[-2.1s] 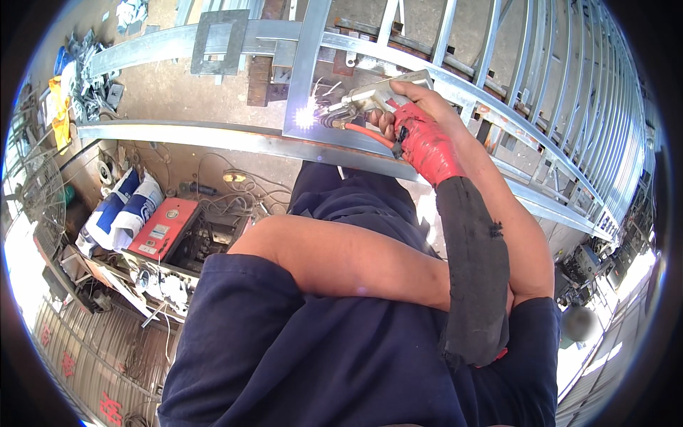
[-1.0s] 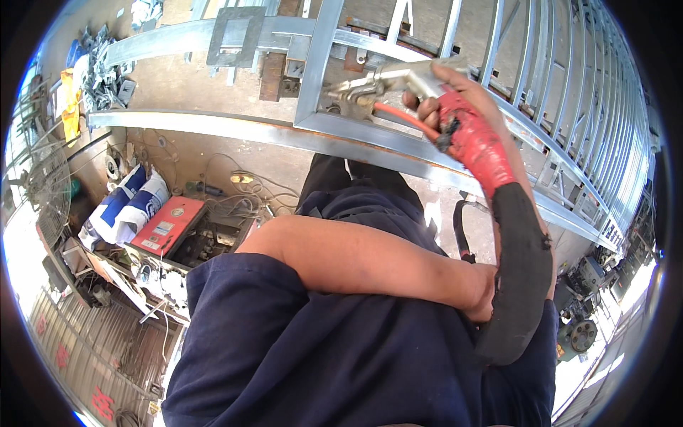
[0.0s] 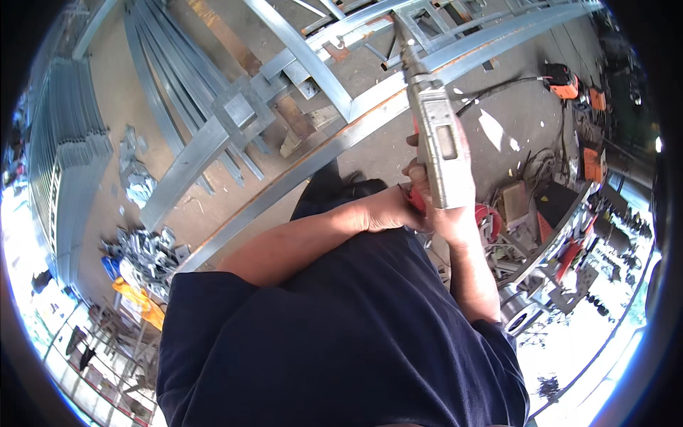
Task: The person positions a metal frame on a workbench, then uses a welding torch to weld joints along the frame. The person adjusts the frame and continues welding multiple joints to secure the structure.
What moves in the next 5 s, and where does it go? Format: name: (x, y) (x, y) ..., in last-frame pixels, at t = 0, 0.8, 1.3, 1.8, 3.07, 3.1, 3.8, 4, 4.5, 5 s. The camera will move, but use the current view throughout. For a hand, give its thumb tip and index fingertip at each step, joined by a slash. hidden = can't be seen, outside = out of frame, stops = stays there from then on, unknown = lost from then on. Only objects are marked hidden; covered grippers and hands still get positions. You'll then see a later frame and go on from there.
handheld welding gun with red-taped grip and black cable: (438, 144) (284, 191) (157, 233) (189, 259) (368, 217) (371, 208) (385, 172) stops
left hand: (430, 231)/(441, 209) (322, 247)/(333, 232) (232, 300)/(244, 271) (249, 341)/(264, 321) (349, 296)/(363, 280) (351, 292)/(364, 277) (361, 264)/(370, 250) stops
right hand: (409, 171)/(445, 114) (293, 243)/(319, 188) (350, 225)/(356, 224) (340, 299)/(342, 305) (334, 238)/(360, 216) (339, 229)/(359, 210) (359, 179)/(365, 179) stops

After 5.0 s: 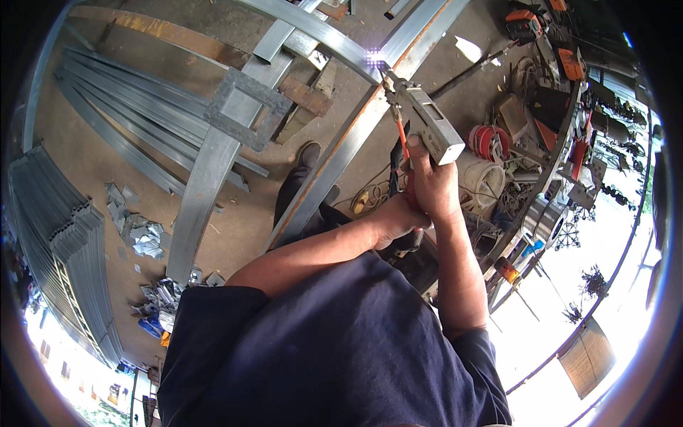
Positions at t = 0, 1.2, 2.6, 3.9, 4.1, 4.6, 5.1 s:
handheld welding gun with red-taped grip and black cable: (430, 125) (431, 134) (429, 147) (430, 153) (428, 146) stops
left hand: (437, 226)/(438, 210) (429, 236)/(437, 219) (429, 244)/(436, 228) (434, 246)/(437, 221) (434, 241)/(437, 215) (432, 238)/(437, 215) (430, 238)/(434, 220)
right hand: (411, 139)/(413, 135) (410, 146)/(412, 148) (410, 162)/(414, 153) (409, 172)/(414, 160) (405, 162)/(412, 150) (402, 160)/(415, 144) (398, 167)/(418, 144)

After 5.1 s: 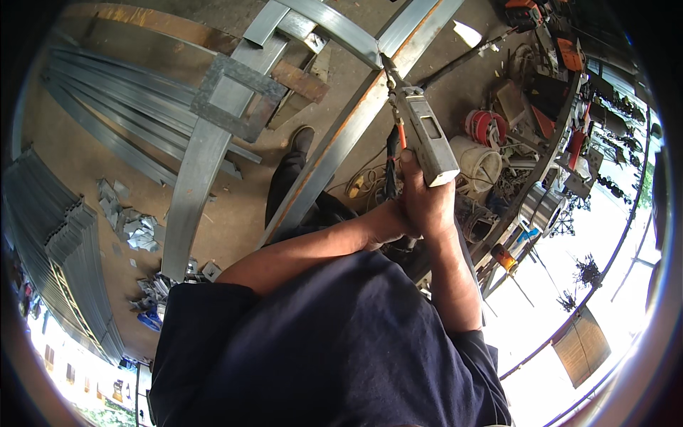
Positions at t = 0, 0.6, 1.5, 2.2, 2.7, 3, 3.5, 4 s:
handheld welding gun with red-taped grip and black cable: (427, 137) (420, 136) (421, 138) (423, 144) (423, 149) (423, 152) (428, 161) (439, 158)
left hand: (432, 231)/(435, 212) (424, 231)/(431, 207) (425, 232)/(434, 211) (430, 233)/(437, 217) (431, 238)/(437, 221) (429, 238)/(435, 226) (424, 245)/(431, 232) (426, 247)/(433, 226)
right hand: (400, 158)/(421, 134) (397, 154)/(424, 122) (397, 156)/(426, 124) (399, 165)/(424, 131) (400, 171)/(422, 137) (400, 173)/(424, 139) (402, 185)/(420, 156) (421, 181)/(433, 151)

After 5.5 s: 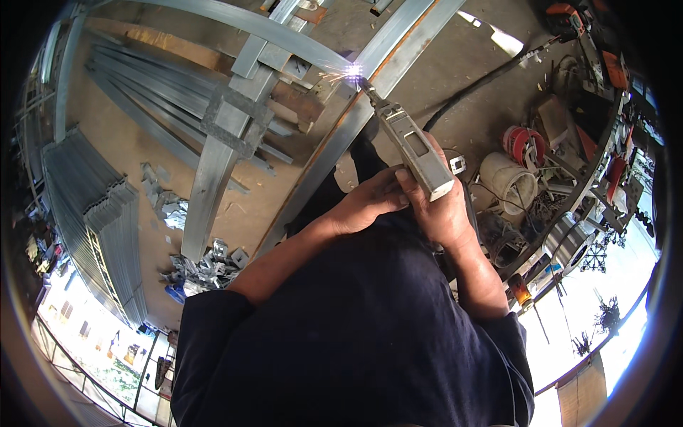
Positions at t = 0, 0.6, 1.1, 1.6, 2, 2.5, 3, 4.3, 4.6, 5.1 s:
handheld welding gun with red-taped grip and black cable: (414, 152) (417, 154) (445, 130) (425, 106) (395, 90) (359, 74) (334, 51) (338, 48) (338, 49) (342, 52)
left hand: (407, 197)/(413, 171) (408, 198)/(415, 171) (249, 90)/(216, 80) (267, 86)/(240, 66) (264, 81)/(246, 58) (267, 79)/(249, 54) stops
right hand: (400, 176)/(421, 131) (404, 177)/(424, 134) (430, 162)/(441, 117) (412, 140)/(423, 98) (379, 128)/(392, 79) (340, 106)/(354, 68) (320, 79)/(334, 72) (329, 82)/(342, 43) (327, 80)/(343, 59) (332, 81)/(347, 68)

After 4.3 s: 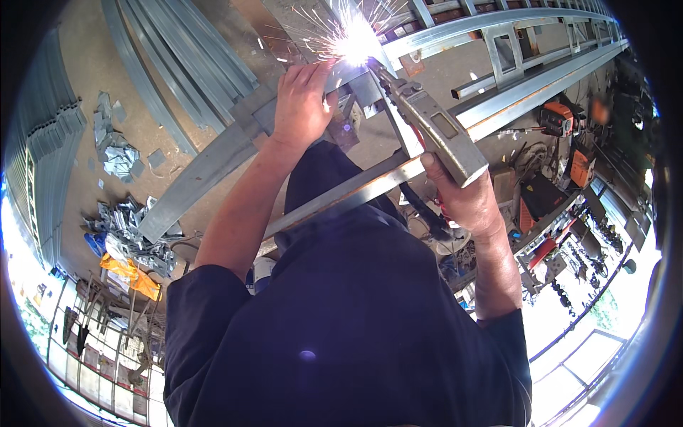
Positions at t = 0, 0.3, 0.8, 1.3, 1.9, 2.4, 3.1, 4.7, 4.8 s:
handheld welding gun with red-taped grip and black cable: (440, 133) (441, 136) (442, 140) (443, 145) (444, 152) (443, 158) (436, 147) (436, 154) (435, 155)
left hand: (331, 92)/(333, 59) (331, 93)/(331, 60) (331, 92)/(332, 60) (330, 93)/(330, 62) (330, 92)/(330, 60) (329, 91)/(329, 58) (319, 97)/(301, 59) (354, 195)/(347, 174) (355, 194)/(347, 173)
right hand: (422, 161)/(439, 125) (425, 161)/(434, 141) (427, 164)/(433, 150) (427, 169)/(434, 154) (428, 174)/(437, 163) (428, 186)/(441, 152) (420, 174)/(436, 139) (419, 178)/(430, 151) (420, 178)/(428, 154)

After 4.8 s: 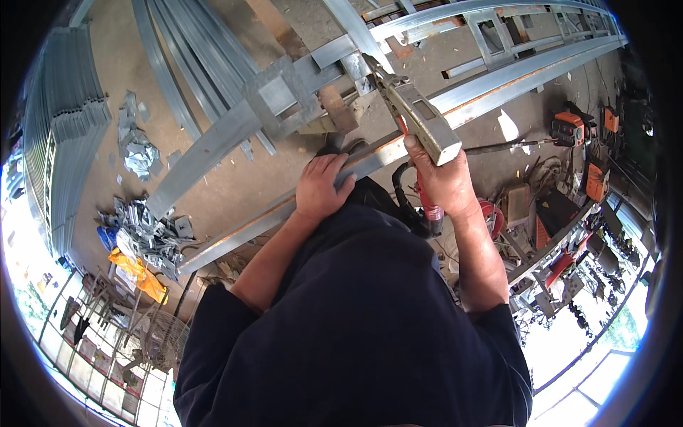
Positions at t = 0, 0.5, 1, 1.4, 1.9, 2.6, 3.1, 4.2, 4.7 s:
handheld welding gun with red-taped grip and black cable: (422, 120) (420, 118) (421, 118) (423, 117) (458, 146) hidden outside outside outside
left hand: (352, 177)/(345, 156) (353, 178)/(346, 157) (354, 178)/(346, 158) (354, 178)/(346, 158) (354, 177)/(347, 158) (497, 270)/(502, 257) (580, 333)/(584, 300) (624, 326)/(612, 283) (633, 322)/(624, 279)
right hand: (407, 140)/(416, 123) (402, 138)/(417, 113) (402, 138)/(417, 114) (404, 139)/(417, 116) (436, 164)/(436, 154) unknown

